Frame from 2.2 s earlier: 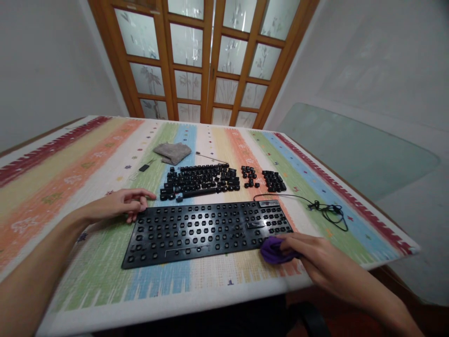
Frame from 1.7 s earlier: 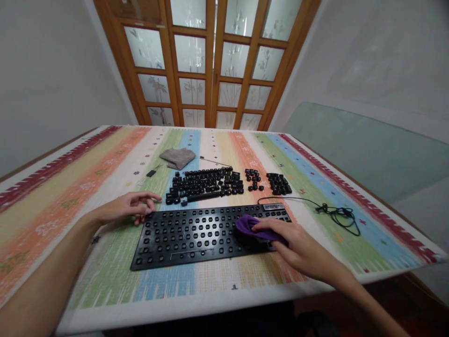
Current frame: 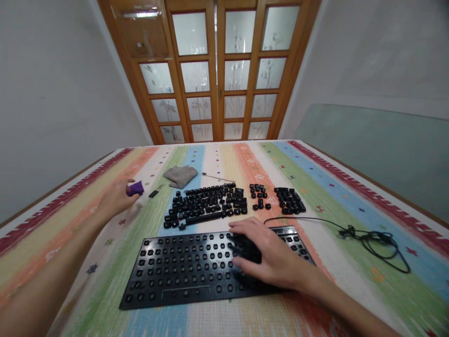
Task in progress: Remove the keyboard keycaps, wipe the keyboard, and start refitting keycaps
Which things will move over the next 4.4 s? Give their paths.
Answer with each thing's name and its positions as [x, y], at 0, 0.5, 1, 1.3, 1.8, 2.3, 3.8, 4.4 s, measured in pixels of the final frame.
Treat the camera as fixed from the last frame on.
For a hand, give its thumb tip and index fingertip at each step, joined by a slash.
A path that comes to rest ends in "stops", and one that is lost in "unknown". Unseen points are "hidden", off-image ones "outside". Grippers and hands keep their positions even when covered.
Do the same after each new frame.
black keyboard base: [219, 265] [223, 264] [228, 256] [229, 249] stops
black keycap: [178, 194] [178, 194] [178, 194] [178, 194] [178, 193] [178, 193] [160, 236] [160, 238]
left hand: [141, 192]/[138, 183] [168, 192]/[169, 190] [176, 190]/[178, 189] [177, 190]/[178, 190] [177, 191]/[177, 191] [178, 193]/[179, 194] [155, 236]/[159, 235] [156, 237]/[158, 238]
right hand: [237, 264]/[229, 235] [234, 306]/[216, 240] [245, 303]/[227, 244] [250, 300]/[230, 242] [247, 293]/[230, 241] [252, 303]/[230, 241] [250, 297]/[230, 240] [249, 296]/[231, 241]

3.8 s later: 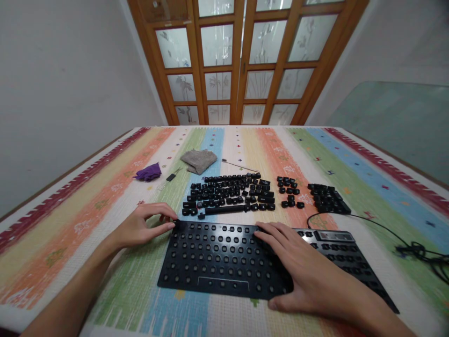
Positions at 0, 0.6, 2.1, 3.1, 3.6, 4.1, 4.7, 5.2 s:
left hand: [174, 224]/[177, 223] [174, 226]/[176, 227] [174, 225]/[178, 224] [172, 224]/[182, 223] [173, 225]/[184, 224] stops

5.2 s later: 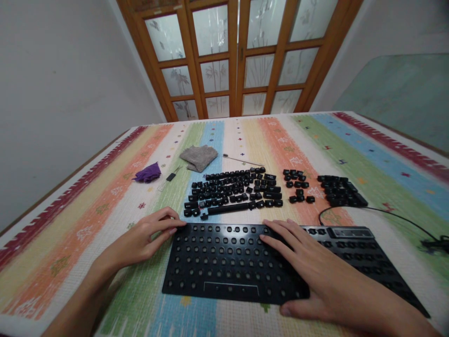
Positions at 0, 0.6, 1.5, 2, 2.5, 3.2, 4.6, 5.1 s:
left hand: [173, 229]/[189, 226] [171, 231]/[194, 227] [179, 228]/[180, 231] [180, 227]/[182, 232] [181, 227]/[184, 232] [180, 229]/[185, 229] [178, 226]/[180, 228] [179, 226]/[181, 228]

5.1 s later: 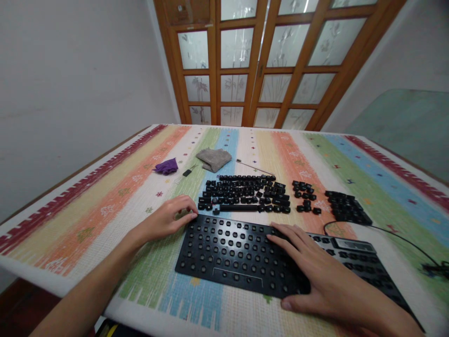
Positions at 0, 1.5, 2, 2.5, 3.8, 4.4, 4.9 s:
black keycap: hidden hidden [221, 177] [218, 174] [206, 218] stops
left hand: [195, 215]/[196, 217] [195, 215]/[196, 218] [195, 215]/[196, 217] [195, 215]/[197, 218] [203, 222]/[207, 220] stops
right hand: [287, 302]/[267, 238] [227, 206]/[229, 208] [221, 176]/[220, 177] [219, 176]/[216, 173] [205, 222]/[206, 220] stops

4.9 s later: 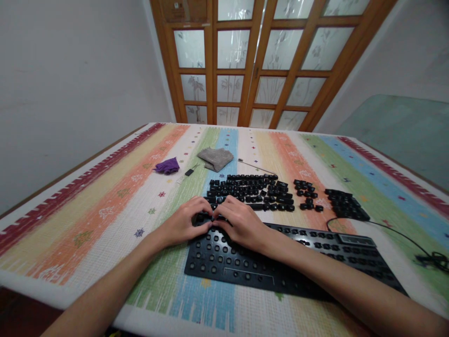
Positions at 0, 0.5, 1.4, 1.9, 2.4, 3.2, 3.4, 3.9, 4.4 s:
left hand: [212, 222]/[215, 219] [212, 222]/[215, 218] [212, 220]/[212, 224] [213, 220]/[213, 226] [212, 220]/[209, 229] [212, 222]/[215, 223] stops
right hand: [214, 221]/[216, 221] [217, 222]/[216, 220] [214, 224]/[217, 227] [212, 231]/[218, 230] [204, 244]/[215, 232] [220, 196]/[224, 202] [228, 181]/[228, 184] [231, 175]/[229, 178] [230, 175]/[228, 176]

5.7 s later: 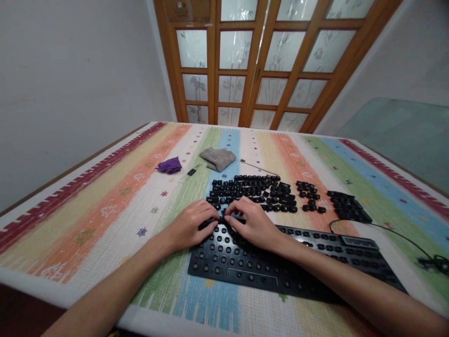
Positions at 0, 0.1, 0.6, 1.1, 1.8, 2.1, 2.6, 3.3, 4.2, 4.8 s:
left hand: [217, 223]/[221, 223] [217, 223]/[221, 223] [219, 223]/[225, 217] [222, 224]/[227, 218] [222, 222]/[223, 224] [222, 224]/[224, 224] stops
right hand: [227, 217]/[227, 219] [227, 217]/[227, 219] [228, 219]/[226, 220] [228, 221]/[226, 225] [229, 221]/[223, 223] [228, 222]/[225, 222] [228, 222]/[224, 224] [228, 221]/[226, 226] [228, 220]/[225, 222] [227, 223]/[231, 231]

